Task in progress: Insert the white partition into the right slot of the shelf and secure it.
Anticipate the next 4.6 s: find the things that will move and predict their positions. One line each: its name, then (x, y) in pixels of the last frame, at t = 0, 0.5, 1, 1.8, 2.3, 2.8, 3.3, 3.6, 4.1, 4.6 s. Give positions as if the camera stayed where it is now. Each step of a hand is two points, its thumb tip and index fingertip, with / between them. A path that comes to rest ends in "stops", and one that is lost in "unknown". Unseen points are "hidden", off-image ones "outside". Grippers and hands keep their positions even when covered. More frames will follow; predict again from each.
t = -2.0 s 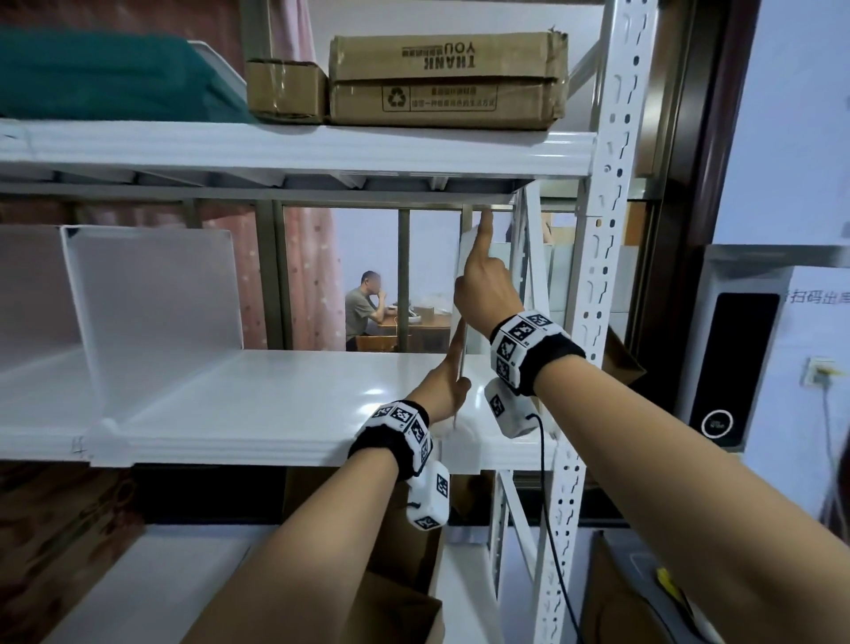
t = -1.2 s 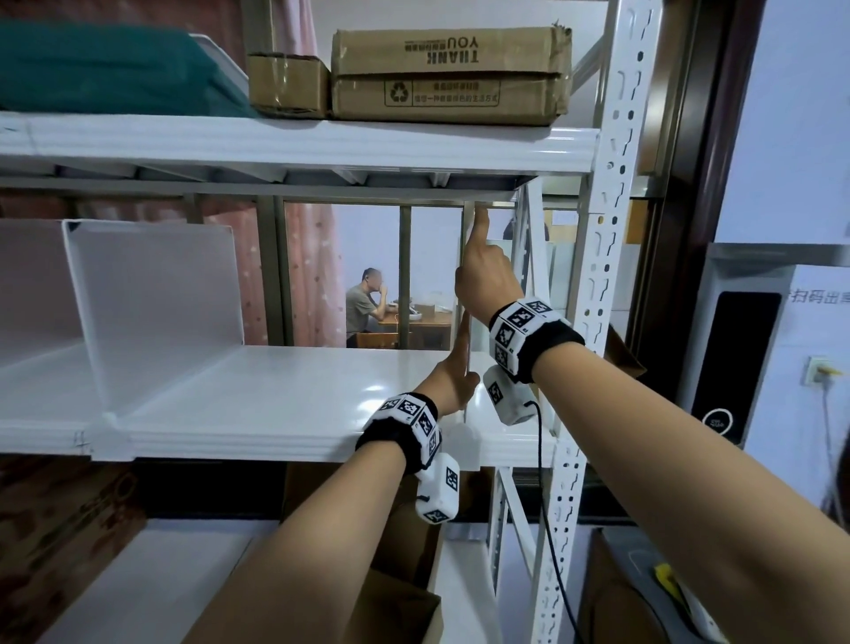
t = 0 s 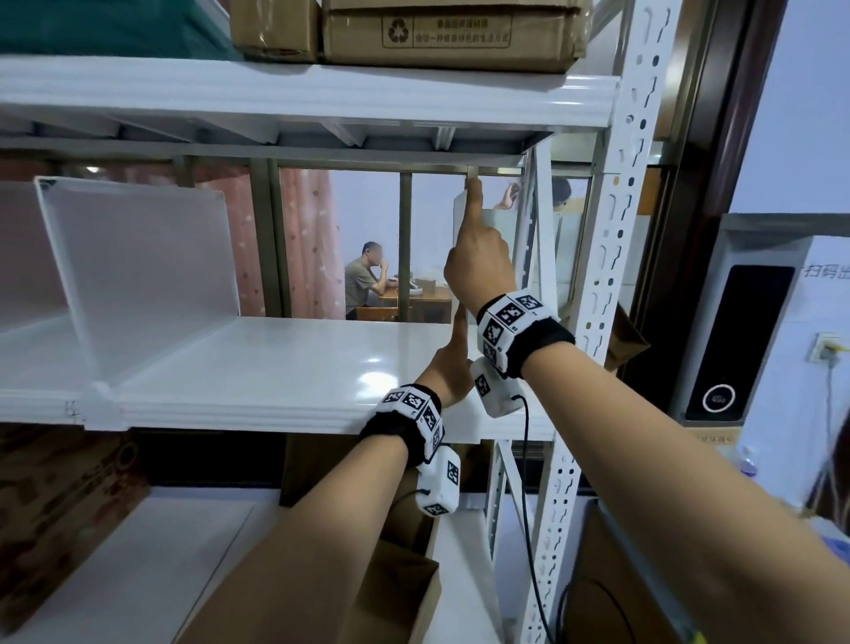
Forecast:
white translucent shelf partition: (462, 279) (467, 282) (464, 282) (467, 274) (463, 290) (463, 290) (435, 284) (389, 284) (379, 284) (379, 283)
left hand: (480, 361)/(462, 305) (486, 370)/(469, 338) (490, 342)/(454, 283) (469, 364)/(465, 311) (455, 403)/(444, 444) (460, 407)/(449, 429) (428, 408)/(420, 422) (384, 406)/(373, 423) (372, 407)/(363, 419) (368, 404)/(361, 419)
right hand: (473, 254)/(481, 180) (478, 268)/(489, 193) (463, 245)/(480, 169) (468, 262)/(494, 240) (478, 407)/(480, 425) (473, 405)/(470, 421) (443, 401)/(440, 419) (395, 401)/(394, 415) (389, 406)/(385, 423) (382, 405)/(384, 422)

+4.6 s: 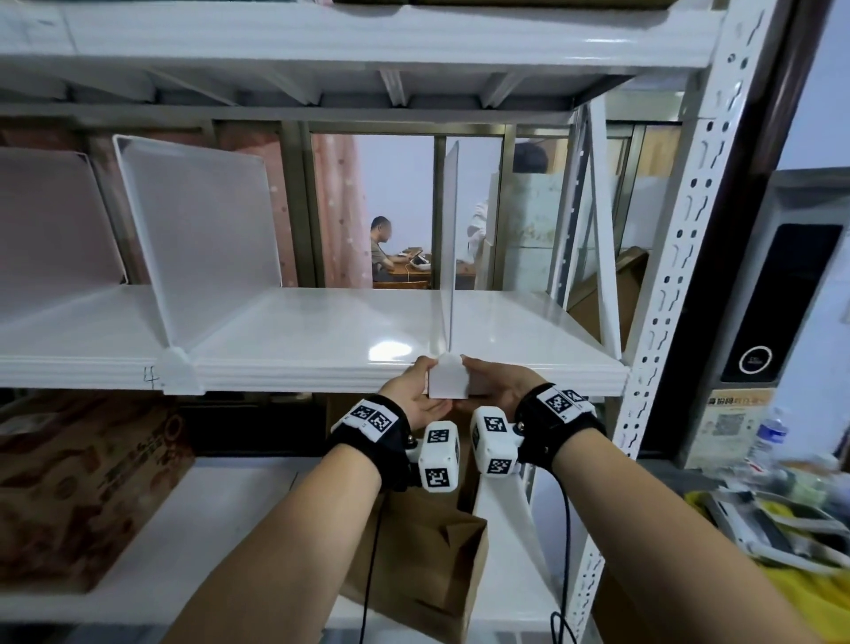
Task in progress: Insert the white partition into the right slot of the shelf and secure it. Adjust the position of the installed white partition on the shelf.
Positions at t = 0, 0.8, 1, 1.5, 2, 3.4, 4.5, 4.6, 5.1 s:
white translucent shelf partition: (48, 228) (48, 228) (48, 228) (48, 228) (48, 228) (48, 228) outside outside outside
left hand: (444, 362)/(437, 377) (449, 358)/(441, 373) (449, 359)/(440, 374) (449, 359)/(440, 373) (377, 410)/(382, 417) outside outside outside outside
right hand: (456, 364)/(458, 381) (451, 361)/(447, 371) (449, 361)/(451, 375) (457, 356)/(449, 368) (433, 450)/(425, 452) outside outside outside outside

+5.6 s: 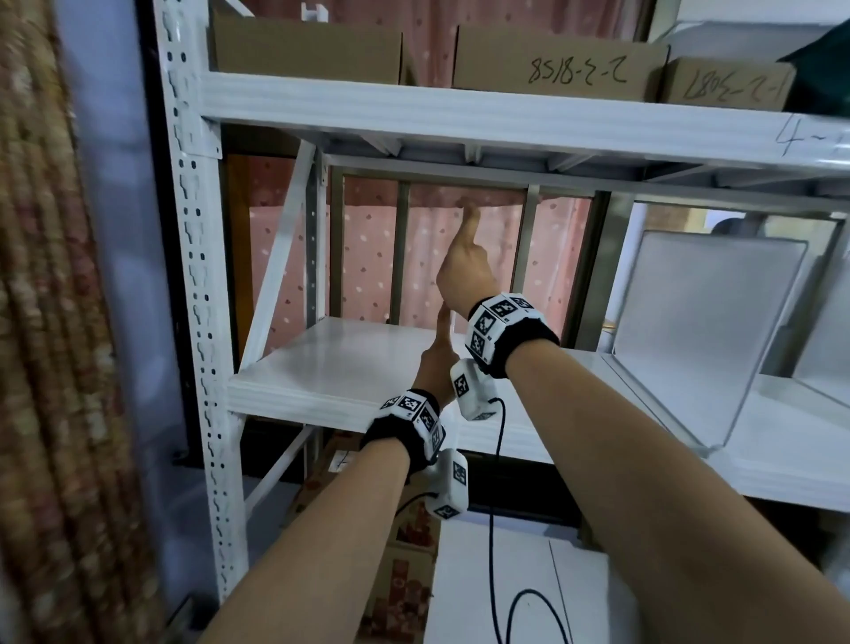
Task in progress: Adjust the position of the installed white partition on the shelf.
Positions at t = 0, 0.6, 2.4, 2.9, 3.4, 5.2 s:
white translucent shelf partition: (704, 329) (704, 329) (729, 324) (729, 323) (717, 326) (715, 326)
white translucent shelf partition: (454, 299) (423, 286) stops
left hand: (462, 361)/(460, 310) (598, 346)/(581, 339) unknown
right hand: (460, 270)/(472, 207) (677, 254)/(668, 256) (768, 288)/(774, 237) (766, 287)/(791, 228) (766, 292)/(774, 237) outside

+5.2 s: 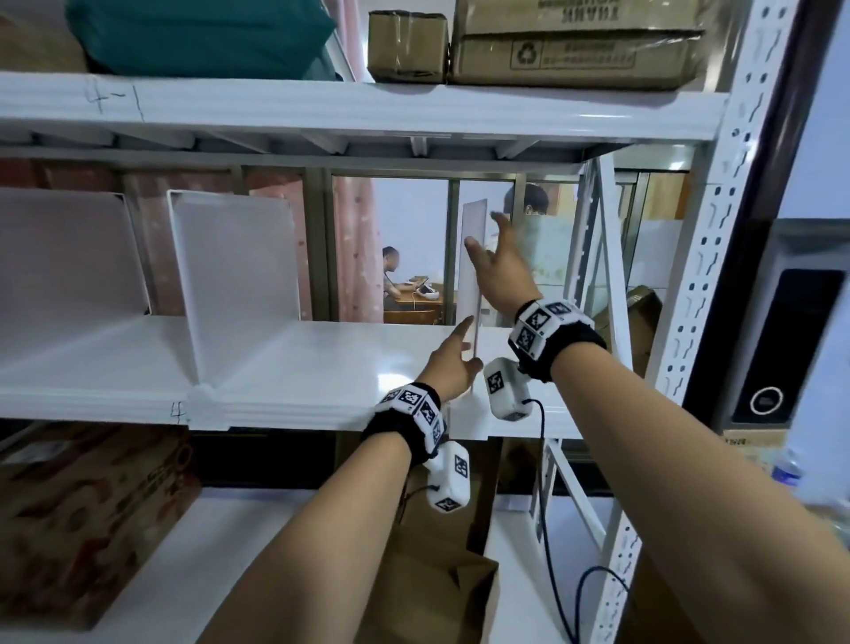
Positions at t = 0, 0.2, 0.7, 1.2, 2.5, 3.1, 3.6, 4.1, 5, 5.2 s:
left hand: (482, 357)/(476, 319) (451, 406)/(452, 410) (470, 413)/(454, 441) (470, 406)/(466, 428) (465, 412)/(459, 435) (273, 410)/(272, 445) (176, 385)/(179, 407) (176, 396)/(189, 404) (189, 393)/(196, 405) (188, 395)/(195, 405)
right hand: (470, 238)/(491, 221) (504, 339)/(498, 356) (481, 392)/(479, 434) (476, 398)/(466, 412) (490, 395)/(480, 429) (353, 386)/(352, 430) (215, 386)/(240, 412) (207, 386)/(207, 404) (221, 389)/(230, 410) (221, 390)/(219, 403)

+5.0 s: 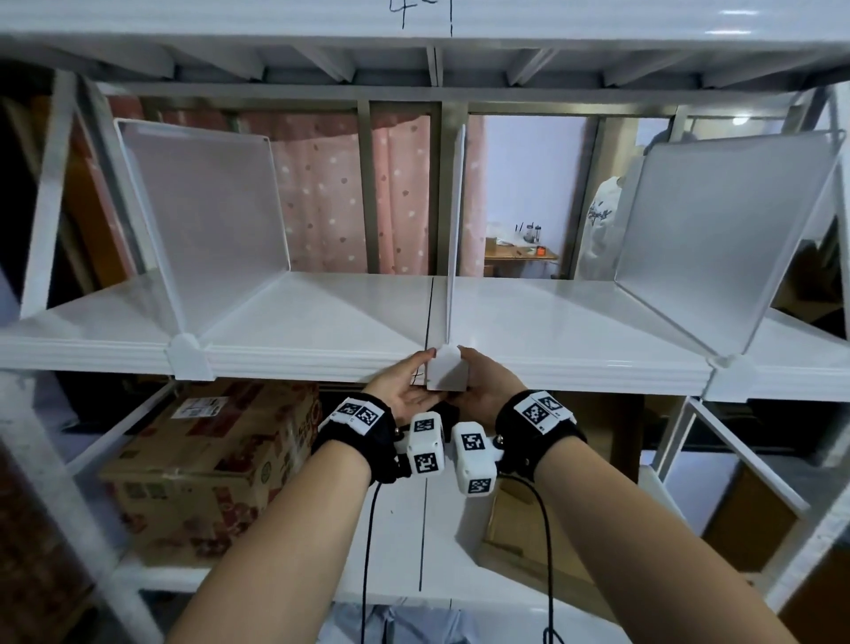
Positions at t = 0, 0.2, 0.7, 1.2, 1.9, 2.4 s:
white translucent shelf partition: (210, 219) (210, 219) (210, 219) (265, 225) stops
left hand: (444, 354)/(435, 366) (443, 356)/(438, 366) (345, 365)/(355, 397) (139, 339)/(167, 363) (163, 344)/(165, 352) (165, 344)/(179, 361)
right hand: (449, 349)/(445, 370) (452, 350)/(441, 364) (384, 361)/(371, 407) (198, 334)/(219, 376) (199, 343)/(208, 355) (189, 345)/(188, 356)

